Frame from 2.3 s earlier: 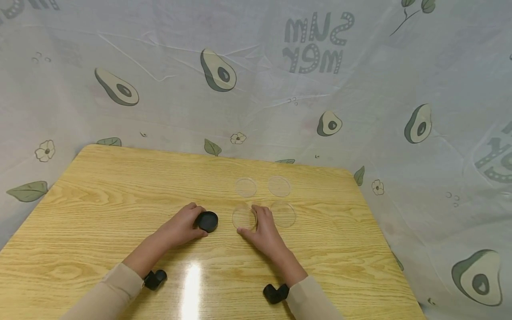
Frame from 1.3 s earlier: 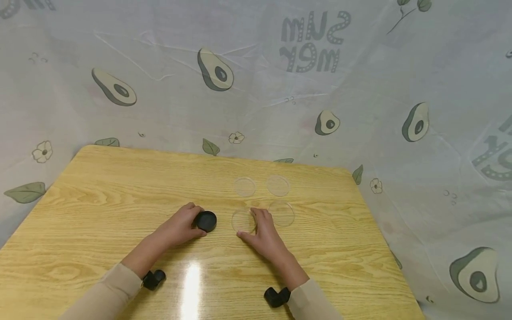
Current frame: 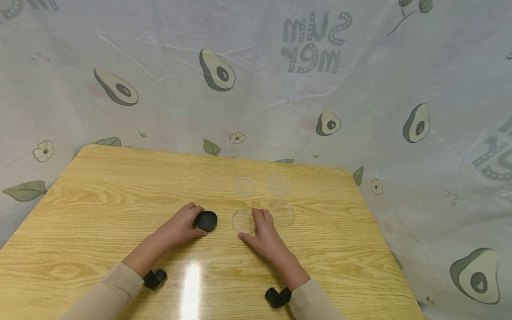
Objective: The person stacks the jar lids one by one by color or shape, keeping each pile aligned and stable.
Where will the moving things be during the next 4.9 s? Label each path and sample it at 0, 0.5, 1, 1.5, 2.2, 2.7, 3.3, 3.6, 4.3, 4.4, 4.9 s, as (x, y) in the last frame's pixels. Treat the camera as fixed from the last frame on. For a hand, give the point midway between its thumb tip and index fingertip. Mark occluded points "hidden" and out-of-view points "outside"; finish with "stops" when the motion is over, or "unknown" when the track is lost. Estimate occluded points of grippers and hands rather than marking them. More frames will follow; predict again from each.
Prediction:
right hand: (250, 220) (250, 220) (251, 219) (251, 218) (255, 209) (256, 201) (256, 194) (253, 193) (253, 187) stops

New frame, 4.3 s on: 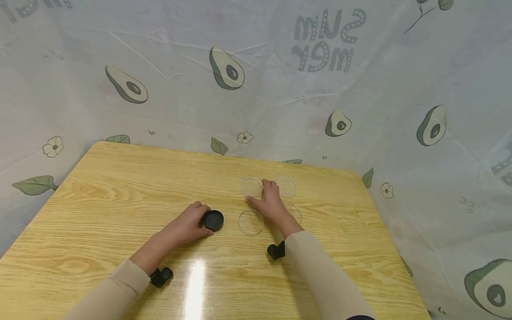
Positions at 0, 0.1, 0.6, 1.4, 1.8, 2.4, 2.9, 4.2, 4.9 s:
clear round lid: (252, 187) (252, 187) (252, 187) (252, 187) (252, 187) (252, 188) (253, 190) (255, 195) (253, 202)
right hand: (260, 188) (260, 187) (257, 186) (257, 186) (257, 187) (257, 189) (258, 190) (261, 195) (259, 201)

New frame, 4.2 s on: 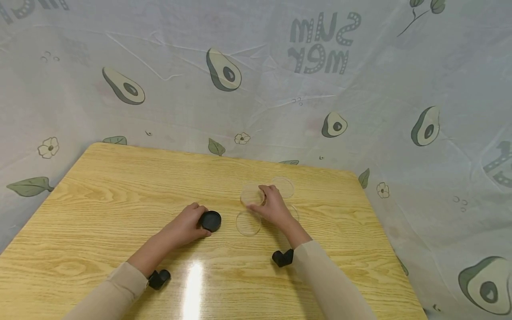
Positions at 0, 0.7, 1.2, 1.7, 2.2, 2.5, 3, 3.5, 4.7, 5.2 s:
clear round lid: (252, 196) (251, 203) (251, 208) (251, 212) (250, 216) (250, 218) stops
right hand: (258, 195) (256, 202) (257, 207) (257, 211) (255, 216) (255, 218) (255, 220) stops

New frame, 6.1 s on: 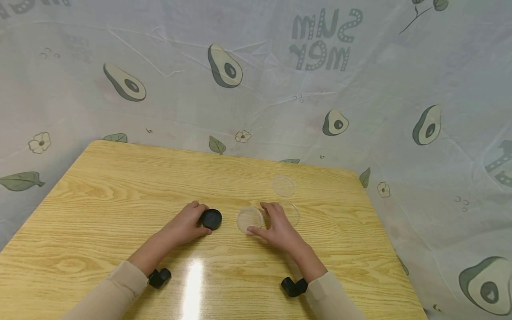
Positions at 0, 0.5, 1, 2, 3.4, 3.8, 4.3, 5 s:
right hand: (259, 215) (275, 205) (290, 204) (289, 210) stops

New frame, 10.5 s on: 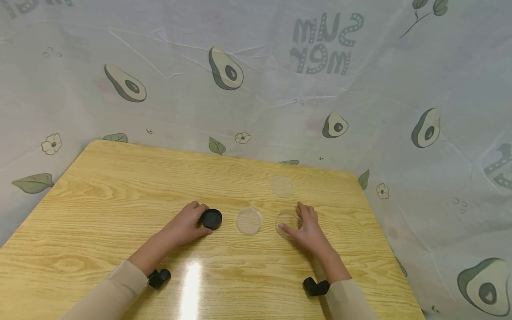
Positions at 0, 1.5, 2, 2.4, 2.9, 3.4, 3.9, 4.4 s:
right hand: (294, 213) (296, 190) (294, 187) (292, 187) stops

